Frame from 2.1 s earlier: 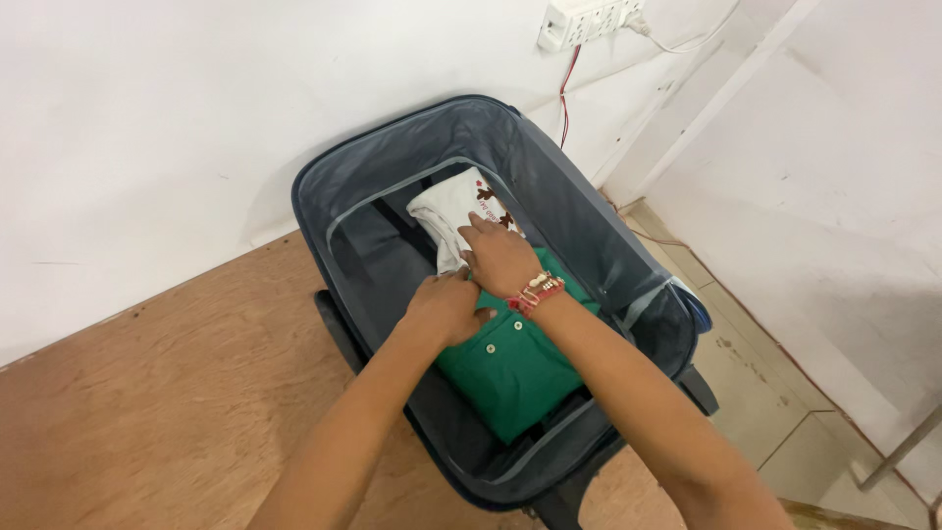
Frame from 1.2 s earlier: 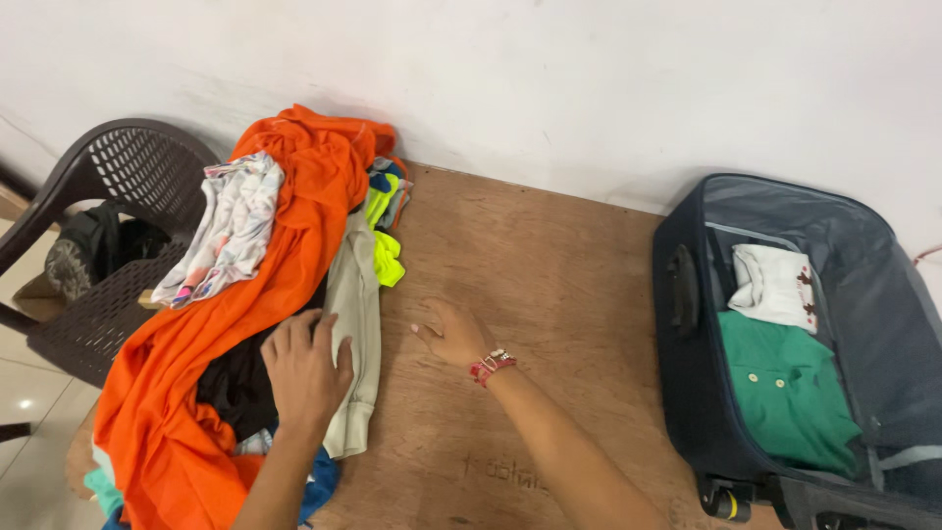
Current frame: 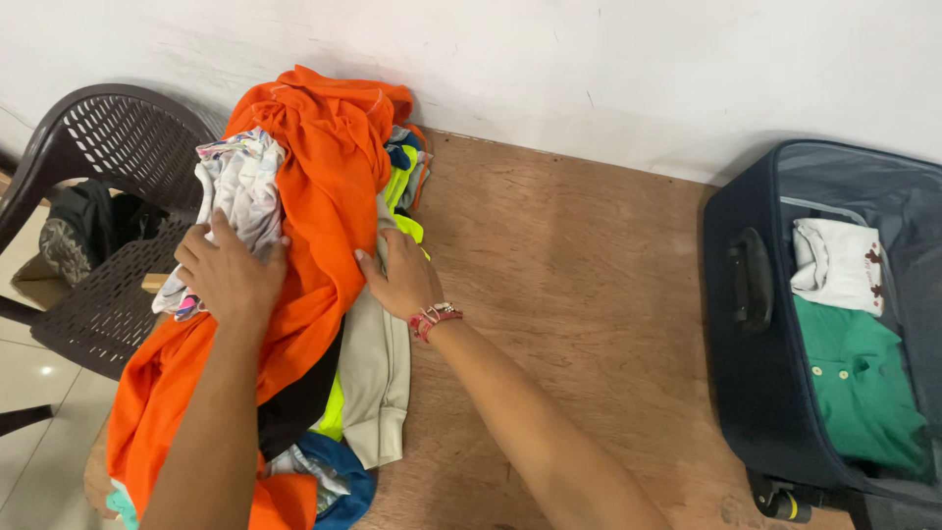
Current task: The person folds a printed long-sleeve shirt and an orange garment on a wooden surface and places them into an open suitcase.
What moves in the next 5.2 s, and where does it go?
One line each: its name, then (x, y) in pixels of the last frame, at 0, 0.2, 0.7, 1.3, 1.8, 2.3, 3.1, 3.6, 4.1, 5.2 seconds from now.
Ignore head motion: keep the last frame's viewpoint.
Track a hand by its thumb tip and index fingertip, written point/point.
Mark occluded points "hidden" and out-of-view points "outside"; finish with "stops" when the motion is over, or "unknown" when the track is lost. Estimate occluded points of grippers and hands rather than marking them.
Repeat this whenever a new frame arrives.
printed long-sleeve shirt: (235, 206) (228, 201) (431, 318) (572, 287) (559, 284) (552, 314) (551, 252) (533, 265) (537, 327) (537, 301)
left hand: (274, 242)/(231, 225) (231, 214)/(223, 222) (398, 284)/(433, 277) (509, 258)/(511, 240) (491, 293)/(492, 261) (520, 368)/(520, 327) (473, 340)/(472, 329) (499, 349)/(495, 311) (457, 294)/(462, 309) (512, 411)/(511, 386)
right hand: (360, 255)/(382, 230) (371, 278)/(393, 252) (458, 336)/(458, 274) (615, 289)/(627, 254) (628, 295)/(631, 270) (574, 333)/(588, 300) (593, 289)/(575, 259) (582, 284)/(577, 277) (633, 359)/(617, 340) (544, 421)/(551, 390)

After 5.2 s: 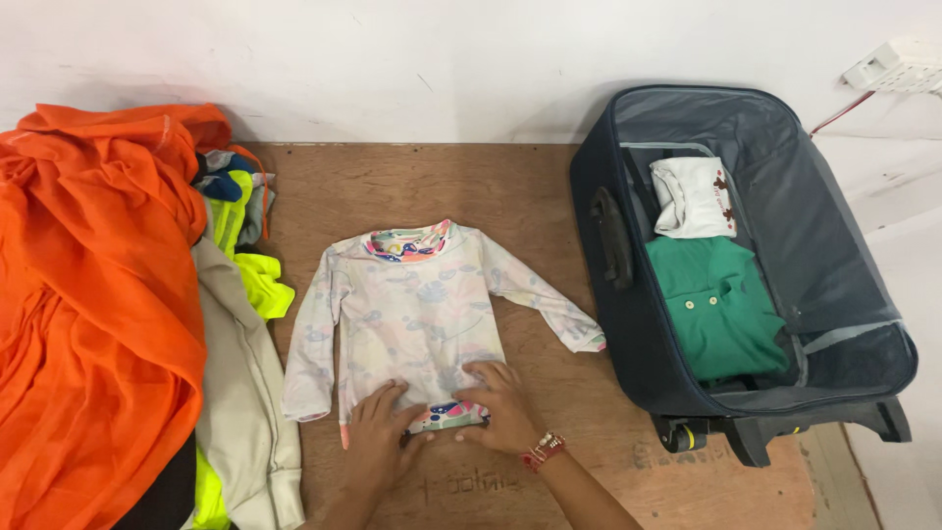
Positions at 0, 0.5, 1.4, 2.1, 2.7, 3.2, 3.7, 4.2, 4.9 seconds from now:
printed long-sleeve shirt: (419, 317) (420, 317) (431, 343) (431, 355) (430, 342) (452, 369) (429, 355) (429, 338) (425, 328)
left hand: (425, 435)/(419, 409) (408, 384)/(407, 388) (430, 376)/(425, 376) (404, 379)/(401, 362) (423, 438)/(429, 388) (433, 386)/(423, 358) (407, 332)/(403, 330) (404, 333)/(409, 326) (403, 312)/(397, 289)
right hand: (459, 436)/(460, 401) (467, 379)/(472, 376) (437, 427)/(429, 408) (429, 492)/(429, 416) (443, 397)/(451, 381) (436, 444)/(448, 450) (437, 359)/(441, 326) (444, 318)/(444, 315) (450, 339)/(445, 325)

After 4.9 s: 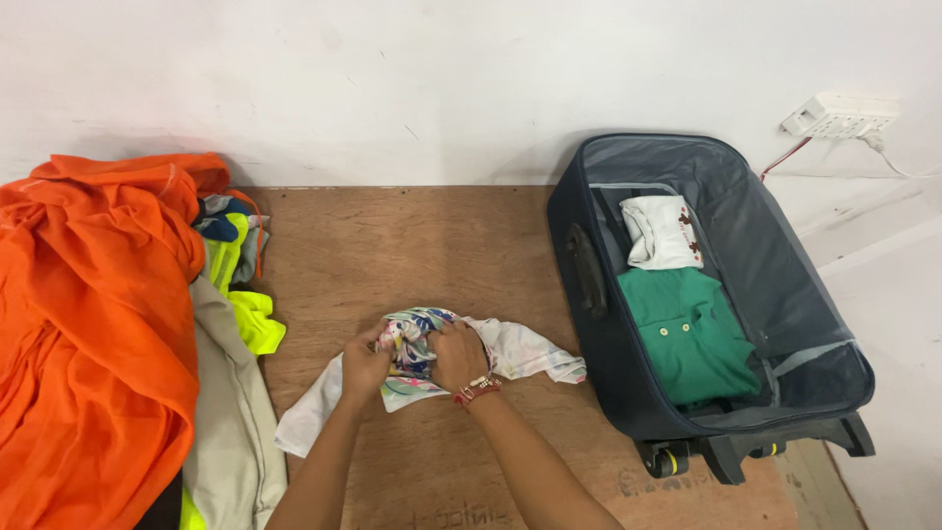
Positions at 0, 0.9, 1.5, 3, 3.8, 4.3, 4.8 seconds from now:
printed long-sleeve shirt: (415, 353) (399, 341) (398, 320) (394, 364) (395, 367) (401, 368) (401, 375)
left hand: (393, 339)/(387, 316) (333, 325)/(330, 313) (329, 297)/(334, 288) (332, 359)/(342, 355) (403, 377)/(406, 378) (370, 369)/(384, 365) (372, 361)/(381, 371)
right hand: (439, 363)/(434, 350) (460, 313)/(452, 302) (456, 303)/(450, 297) (430, 371)/(422, 369) (424, 373)/(431, 381) (418, 376)/(419, 374) (416, 366)/(400, 359)

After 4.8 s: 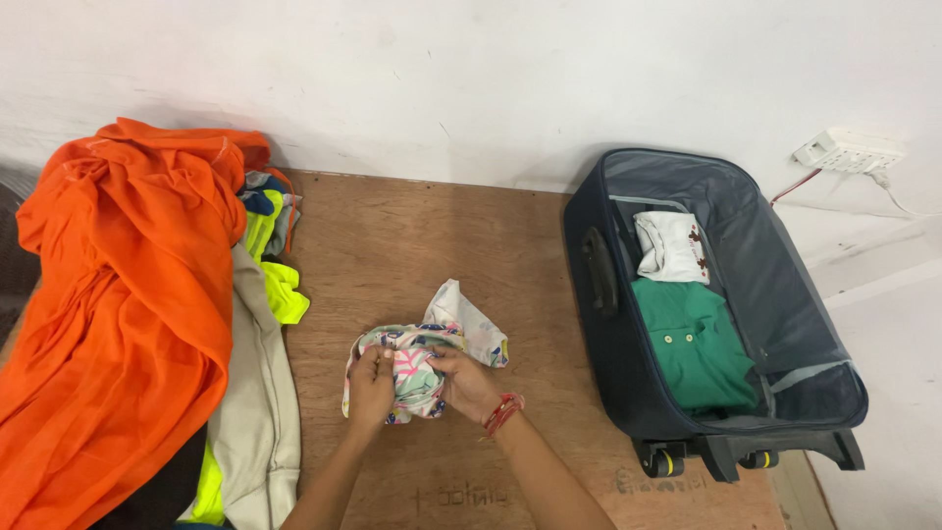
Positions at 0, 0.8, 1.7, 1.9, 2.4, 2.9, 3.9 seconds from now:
printed long-sleeve shirt: (415, 365) (425, 358) (422, 342) (414, 340) (429, 353) (422, 369) (403, 355)
left hand: (389, 349)/(396, 360) (391, 362)/(411, 352) (398, 343)/(406, 348) (422, 367)/(420, 366) (416, 373)/(413, 365) (339, 351)/(340, 363) (431, 358)/(439, 362)
right hand: (431, 357)/(416, 350) (446, 361)/(440, 354) (423, 365)/(416, 358) (428, 377)/(423, 364) (432, 387)/(443, 366) (490, 373)/(479, 346) (445, 371)/(446, 355)

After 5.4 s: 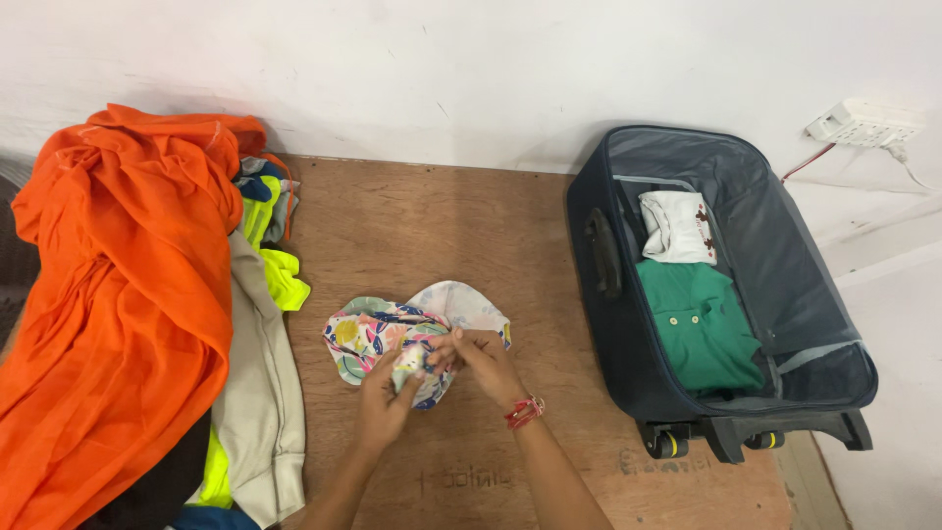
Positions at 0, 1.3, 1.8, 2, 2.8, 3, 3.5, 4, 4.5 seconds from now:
printed long-sleeve shirt: (406, 339) (391, 351) (397, 326) (408, 334) (439, 315) (439, 324) (404, 358) (413, 357) (406, 351)
left hand: (418, 375)/(410, 358) (418, 415)/(408, 375) (311, 323)/(318, 328) (345, 352)/(354, 355) (412, 319)/(413, 327) (466, 369)/(468, 369) (366, 330)/(375, 331) (381, 345)/(370, 343) (426, 380)/(416, 378)
right hand: (458, 335)/(435, 345) (473, 351)/(459, 322) (515, 269)/(514, 269) (502, 284)/(499, 276) (434, 340)/(428, 336) (430, 340)/(430, 332) (451, 355)/(446, 351) (453, 368)/(448, 368) (434, 382)/(422, 374)

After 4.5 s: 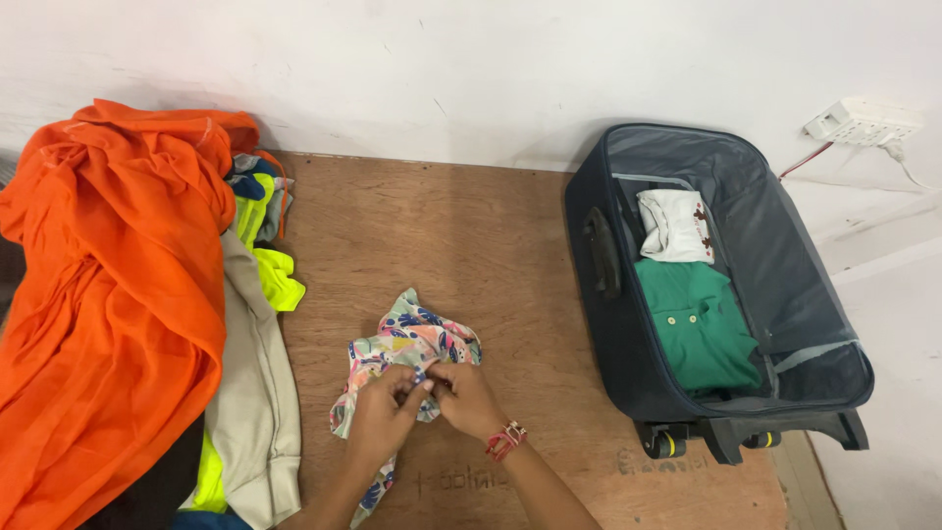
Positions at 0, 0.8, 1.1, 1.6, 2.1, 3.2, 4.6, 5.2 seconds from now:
printed long-sleeve shirt: (406, 356) (418, 363) (408, 373) (405, 366) (407, 367) (405, 376) (400, 361) (402, 367)
left hand: (426, 386)/(416, 383) (413, 393)/(396, 369) (353, 372)/(357, 374) (439, 364)/(426, 363) (402, 362)/(417, 367) (469, 401)/(463, 398) (421, 355)/(432, 357) (418, 345)/(423, 339)
right hand: (435, 388)/(423, 379) (446, 373)/(449, 367) (493, 341)/(486, 333) (463, 377)/(472, 348) (442, 399)/(441, 371) (459, 378)/(466, 364) (464, 370)/(463, 361) (440, 357)/(442, 353)

